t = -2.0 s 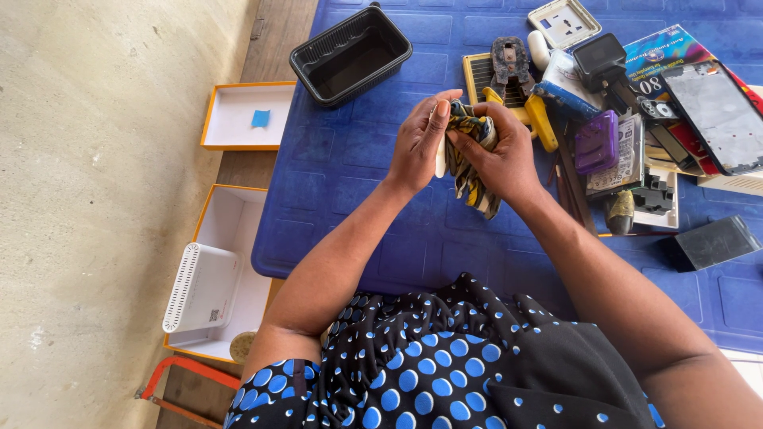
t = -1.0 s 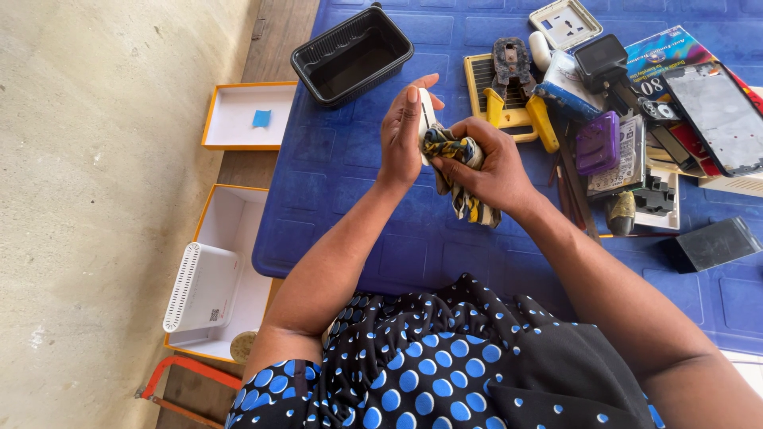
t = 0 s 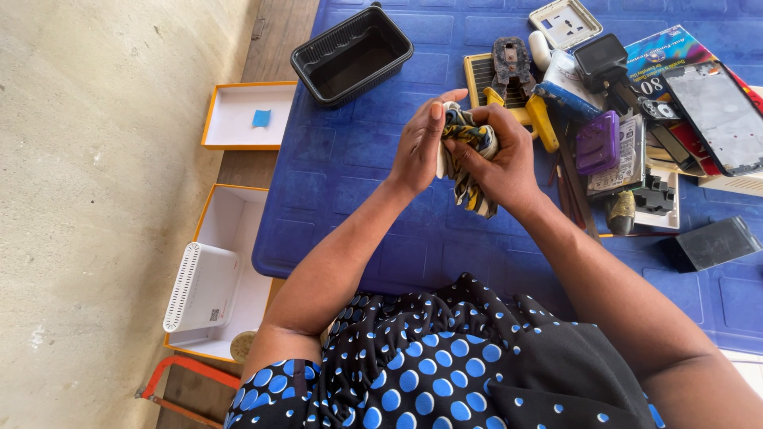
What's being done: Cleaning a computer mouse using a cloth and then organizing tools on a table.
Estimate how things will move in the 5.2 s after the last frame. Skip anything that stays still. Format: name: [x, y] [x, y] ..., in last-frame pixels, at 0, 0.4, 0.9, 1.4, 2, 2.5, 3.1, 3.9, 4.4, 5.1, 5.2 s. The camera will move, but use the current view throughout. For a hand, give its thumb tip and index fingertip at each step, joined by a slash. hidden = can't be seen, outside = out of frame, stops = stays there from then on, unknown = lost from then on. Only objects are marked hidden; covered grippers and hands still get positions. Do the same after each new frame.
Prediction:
small flat white device: [441, 149] [447, 137] [443, 139] [425, 125] [424, 112] [437, 120] [452, 138] [433, 132] [438, 133] [459, 101] [461, 97]
yellow and black patterned cloth: [470, 155] [480, 145] [481, 145] [476, 157] [482, 153] [474, 156] [484, 147] [467, 159] [475, 148] [496, 128] [501, 127]
left hand: [435, 107]/[463, 94] [479, 131]/[476, 101] [446, 114]/[459, 84] [410, 96]/[434, 72] [423, 92]/[421, 79] [430, 94]/[443, 84] [471, 128]/[473, 92] [433, 104]/[458, 81] [442, 111]/[456, 80] [468, 75]/[482, 52] [471, 73]/[488, 40]
right hand: [449, 143]/[466, 124] [463, 127]/[477, 113] [463, 124]/[477, 112] [459, 132]/[466, 122] [471, 122]/[480, 113] [458, 136]/[470, 121] [473, 119]/[485, 109] [449, 151]/[460, 130] [457, 132]/[474, 115] [479, 107]/[494, 92] [482, 105]/[497, 94]

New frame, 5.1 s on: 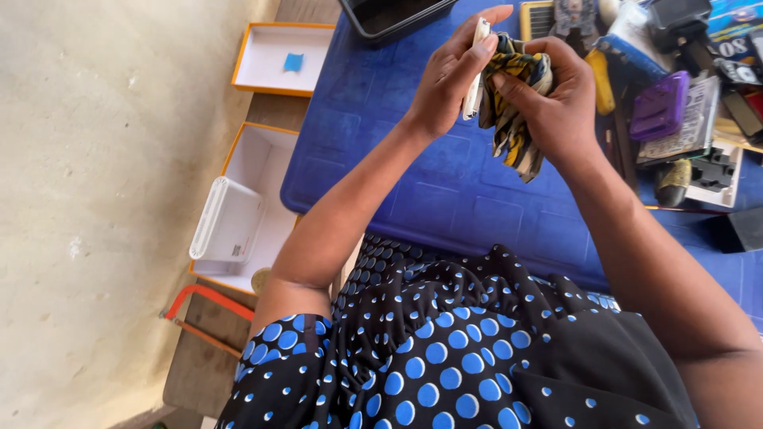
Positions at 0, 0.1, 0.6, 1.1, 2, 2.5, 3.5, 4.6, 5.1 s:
small flat white device: [476, 72] [478, 66] [456, 64] [414, 67] [417, 87] [417, 104] hidden hidden hidden
yellow and black patterned cloth: [514, 101] [520, 99] [514, 92] [485, 88] [530, 103] [518, 115] hidden [566, 123] [548, 129]
yellow-handled crimping tool: [578, 32] [578, 32] hidden hidden hidden hidden hidden [545, 89] [540, 92]
left hand: [487, 41]/[502, 16] [490, 38]/[511, 1] [482, 43]/[480, 44] [430, 54]/[440, 22] [421, 92]/[430, 73] [412, 122]/[404, 116] [370, 123]/[363, 126] [532, 98]/[525, 75] [525, 121]/[513, 83]
right hand: [497, 78]/[514, 61] [500, 75]/[517, 64] [481, 73]/[499, 39] [460, 79]/[464, 42] [454, 107]/[456, 101] [443, 125]/[440, 112] unknown

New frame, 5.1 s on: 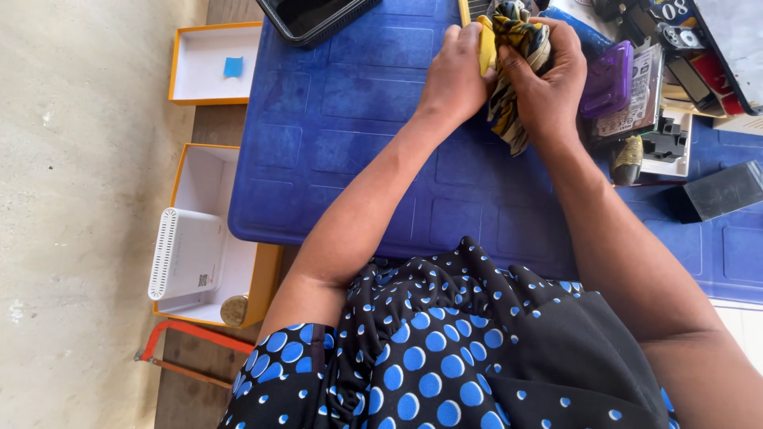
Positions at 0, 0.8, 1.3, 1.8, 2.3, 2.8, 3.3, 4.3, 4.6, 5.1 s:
yellow and black patterned cloth: [513, 74] [549, 69] [577, 72] [577, 87] [532, 176] [551, 169] [589, 157] [607, 138] [637, 141] [673, 158]
yellow-handled crimping tool: [491, 26] [490, 14] [519, 7] [523, 12] [521, 80] [519, 79] [547, 73] [577, 73] [610, 76] [645, 75]
left hand: [492, 70]/[475, 27] [480, 42]/[466, 7] [492, 39]/outside [504, 26]/[519, 32] [502, 104]/[507, 95] [505, 104]/[507, 105] [552, 129]/[524, 100] [584, 130]/[553, 101] [604, 126]/[579, 108] [625, 131]/[609, 110]
right hand: [505, 46]/[527, 26] [582, 28]/[576, 19] [587, 24]/[579, 0] [530, 90]/[589, 34] [492, 177]/[509, 150] [510, 167]/[527, 147] [569, 165]/[605, 104] [571, 157]/[656, 90] [603, 157]/[690, 90] [661, 146]/[741, 97]

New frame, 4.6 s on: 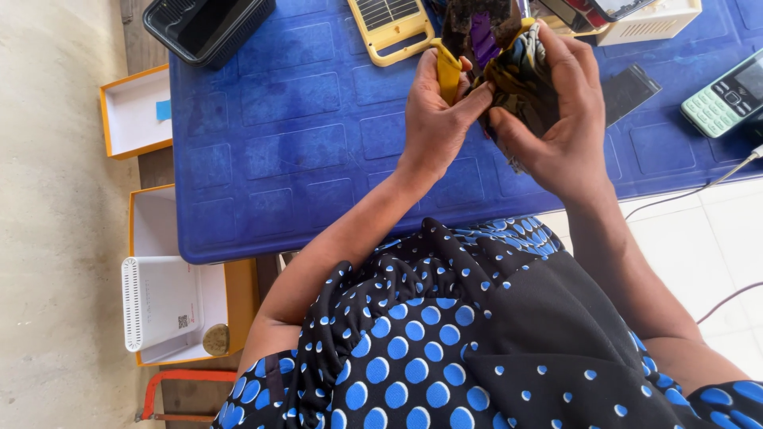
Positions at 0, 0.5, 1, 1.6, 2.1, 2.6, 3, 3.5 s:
yellow and black patterned cloth: [520, 89] [556, 96] [627, 97] [714, 116] [689, 130] [674, 132] [664, 133] [647, 134]
yellow-handled crimping tool: [477, 36] [508, 27] [600, 11] [746, 11] [705, 21] [696, 25] [684, 31] [658, 32]
mint green keypad phone: [727, 95] [727, 95] [727, 95] [727, 95] [727, 95] [727, 95] outside outside
left hand: [492, 83]/[465, 71] [512, 82]/[493, 67] [588, 71]/[576, 47] [701, 103]/[675, 53] [670, 105]/[656, 70] [660, 108]/[649, 70] [650, 111]/[642, 73] [628, 112]/[619, 78]
right hand: [493, 112]/[541, 32] [539, 88]/[589, 26] [619, 79]/[679, 20] [719, 100]/outside outside [701, 132]/[762, 78] [724, 93]/outside [683, 118]/[762, 59]

